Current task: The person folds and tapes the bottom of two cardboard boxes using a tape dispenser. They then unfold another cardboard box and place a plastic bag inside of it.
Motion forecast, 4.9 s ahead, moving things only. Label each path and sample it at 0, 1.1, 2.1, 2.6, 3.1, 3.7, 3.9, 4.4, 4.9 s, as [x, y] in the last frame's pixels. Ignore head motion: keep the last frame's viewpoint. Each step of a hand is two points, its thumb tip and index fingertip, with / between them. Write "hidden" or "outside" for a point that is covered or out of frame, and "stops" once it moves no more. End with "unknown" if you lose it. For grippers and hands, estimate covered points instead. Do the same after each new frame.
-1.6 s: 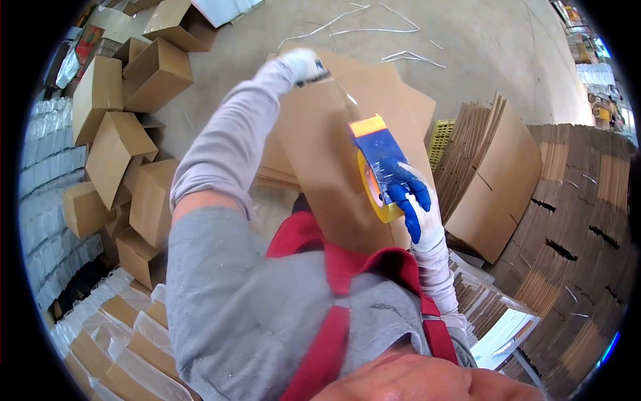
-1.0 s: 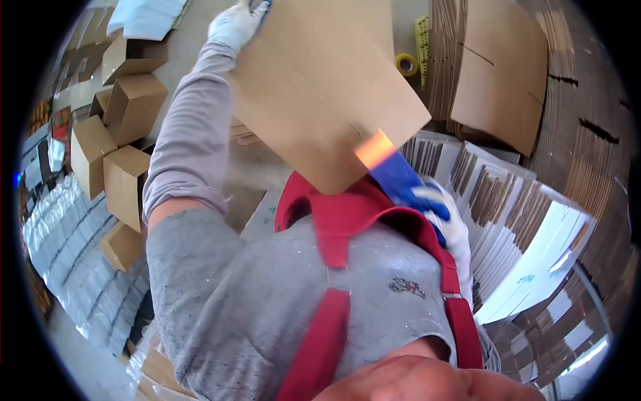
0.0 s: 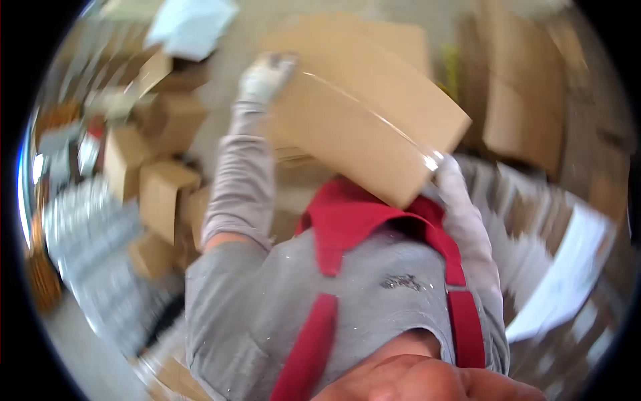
open brown cardboard box: [361, 122] [216, 82] [216, 82] [216, 82] [216, 82] [216, 82] [216, 82] [216, 82] [210, 80]
bundle of flattened cardboard boxes: [523, 95] [523, 95] [507, 108] [488, 80] [410, 68] [344, 90] [342, 91] [347, 101] [358, 98]
left hand: [293, 57]/[270, 56] [361, 104]/[367, 97] [489, 113]/[484, 106] [448, 72]/[445, 68] [331, 80]/[330, 73] [266, 127]/[269, 122] [272, 121]/[272, 114] [257, 100]/[261, 90] [234, 84]/[228, 69]
right hand: [423, 162]/[424, 159] [559, 309]/[578, 307] [508, 152]/[502, 151] [538, 132]/[543, 144] [483, 110]/[483, 115] [411, 120]/[409, 125] [410, 125]/[407, 128] [407, 154]/[401, 156] [353, 177]/[347, 179]

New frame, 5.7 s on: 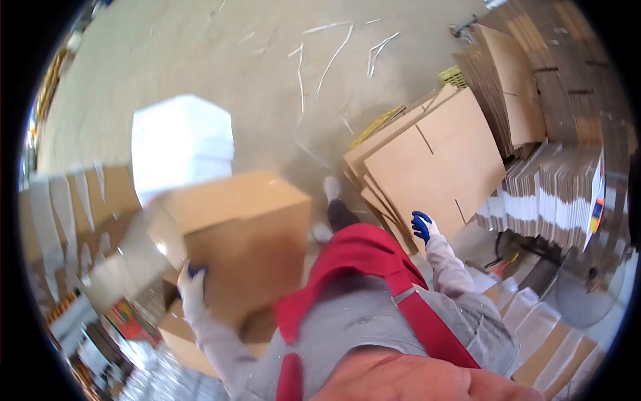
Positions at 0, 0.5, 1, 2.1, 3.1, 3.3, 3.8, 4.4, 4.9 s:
open brown cardboard box: [235, 246] hidden hidden [232, 326] stops
bundle of flattened cardboard boxes: [513, 85] [513, 85] [513, 85] [507, 83] [480, 66] [490, 80] [474, 127] [446, 149] [446, 149]
bundle of flattened cardboard boxes: hidden hidden hidden hidden [519, 136] [519, 136] [519, 136] [519, 136] [488, 77]
left hand: [201, 271]/[194, 258] [127, 277]/[126, 280] outside [528, 57]/[526, 57] [492, 18]/[486, 19] [510, 28]/[504, 27] [554, 146]/[547, 143] [505, 105]/[508, 120] [504, 58]/[498, 58]
right hand: [414, 216]/[413, 212] [368, 100]/[364, 103] [420, 112]/[416, 113] [490, 99]/[487, 98] [443, 74]/[441, 76] [428, 57]/[426, 61] [401, 55]/[405, 64] [415, 71]/[413, 79] [444, 91]/[441, 89]

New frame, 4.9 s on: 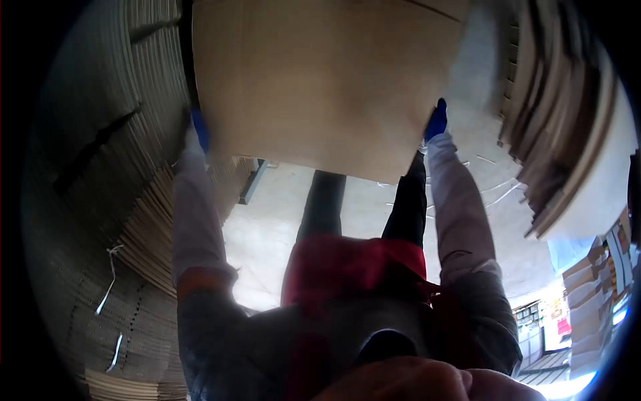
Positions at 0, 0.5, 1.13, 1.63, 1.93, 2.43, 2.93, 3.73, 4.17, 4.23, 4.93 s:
bundle of flattened cardboard boxes: [320, 80] [357, 86] [393, 123] hidden hidden [625, 166] hidden hidden hidden hidden hidden
left hand: [190, 112]/[203, 109] [247, 134]/[259, 129] [215, 214]/[230, 205] unknown
right hand: [439, 100]/[424, 99] [486, 102]/[472, 98] [499, 196]/[483, 182] [528, 268]/[526, 244] [556, 252]/[559, 227] [591, 246]/[576, 233] [544, 252]/[537, 243] [578, 257]/[580, 254] [582, 247]/[579, 250] [582, 246]/[579, 250] [589, 285]/[588, 281]

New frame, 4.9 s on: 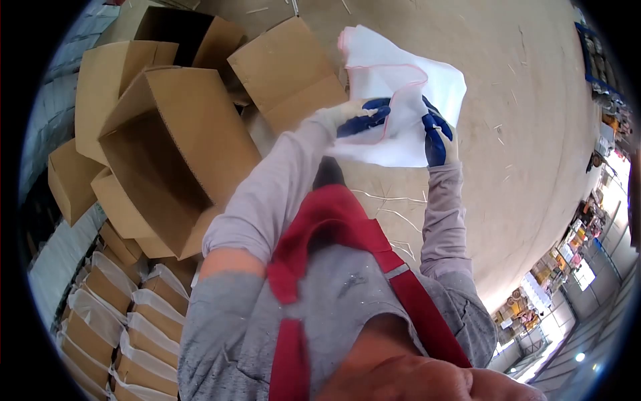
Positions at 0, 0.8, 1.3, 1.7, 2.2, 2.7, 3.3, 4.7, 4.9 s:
open brown cardboard box: [178, 155] [178, 155] [178, 155] [178, 155] [178, 155] [178, 155] [178, 155] [180, 270] [193, 281]
translucent white liner bag: [401, 105] [303, 69] [197, 143] [198, 128] [210, 156] [236, 128] [189, 141] [218, 220] [231, 249]
left hand: [382, 116]/[391, 104] [132, 319]/[124, 304] [171, 224]/[177, 213] [170, 226]/[168, 215] [94, 225]/[95, 220] [146, 201]/[138, 195] [155, 274]/[157, 272] [219, 303]/[215, 298] [241, 310]/[236, 303]
right hand: [426, 118]/[420, 103] [252, 137]/[232, 102] [184, 231]/[174, 211] [171, 193]/[172, 181] [246, 38]/[256, 33] [289, 100]/[290, 95] [231, 260]/[205, 229] [195, 239]/[184, 222] [191, 239]/[182, 229]

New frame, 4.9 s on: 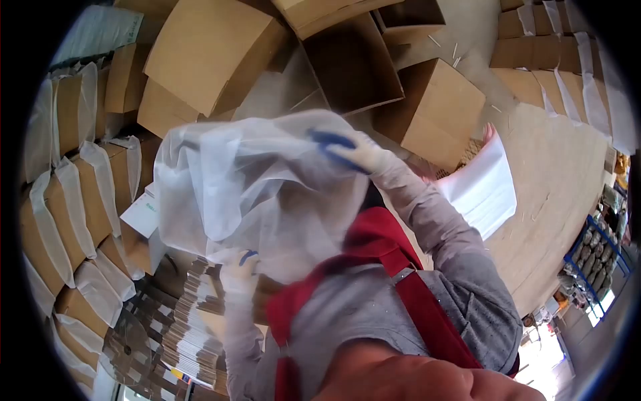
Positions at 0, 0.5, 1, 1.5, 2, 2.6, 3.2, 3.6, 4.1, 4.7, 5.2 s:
open brown cardboard box: [258, 195] [281, 163] [270, 178] [266, 180] [273, 180] [261, 173] [250, 166] [271, 199] [281, 187] [296, 163] [310, 140]
translucent white liner bag: [258, 190] [289, 159] [294, 166] [291, 167] [289, 174] [273, 163] [259, 153] [279, 192] [281, 182] [296, 159] [312, 136]
open brown cardboard box: [330, 12] [330, 12] [330, 12] [178, 43] [224, 21] [323, 144] [319, 162] [277, 160] [299, 160] [261, 200] [271, 192]
left hand: [253, 267]/[257, 256] [281, 202]/[280, 197] [288, 229]/[276, 214] [281, 209]/[269, 196] [300, 207]/[289, 197] [295, 219]/[293, 209] [280, 222]/[285, 213] [276, 222]/[282, 214] [280, 206]/[279, 205] [204, 208]/[202, 207] [206, 198]/[199, 195]
right hand: [328, 152]/[317, 131] [352, 114]/[350, 104] [215, 131]/[211, 121] [198, 50]/[193, 9] outside [386, 161]/[381, 130] [348, 248]/[345, 214] [299, 201]/[295, 178] [329, 252]/[320, 237] [342, 186]/[349, 166] [343, 177]/[343, 167]

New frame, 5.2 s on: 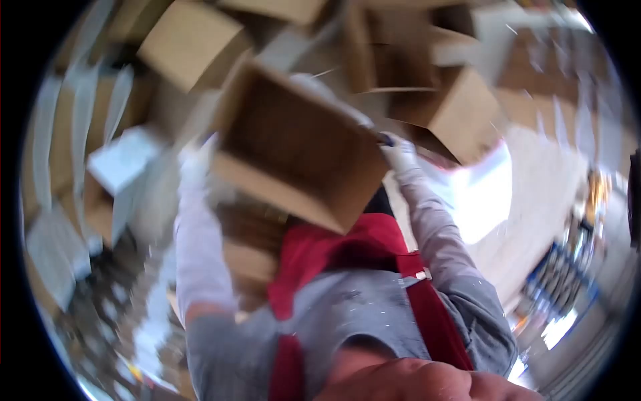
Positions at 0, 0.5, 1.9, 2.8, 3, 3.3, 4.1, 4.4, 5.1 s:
open brown cardboard box: [298, 142] [327, 130] [291, 137] [291, 137] [291, 137] [291, 137] [291, 137] [291, 137] [279, 116]
translucent white liner bag: [471, 195] [471, 195] [314, 131] [347, 141] [343, 155] [303, 123] [289, 110] [309, 140] [275, 137]
left hand: [211, 137]/[200, 135] [317, 81]/[313, 53] [264, 235]/[267, 218] [274, 207]/[267, 201] [233, 236]/[226, 232] [195, 165]/[196, 173] [309, 175]/[291, 171] [301, 202]/[300, 193] [231, 191]/[228, 163]
right hand: [379, 142]/[380, 134] [496, 169]/[504, 170] [310, 167]/[292, 146] [403, 72]/[395, 66] [431, 43]/[421, 33] [319, 7]/[324, 2] [336, 134]/[332, 131] [397, 153]/[383, 144] [367, 64]/[379, 60]

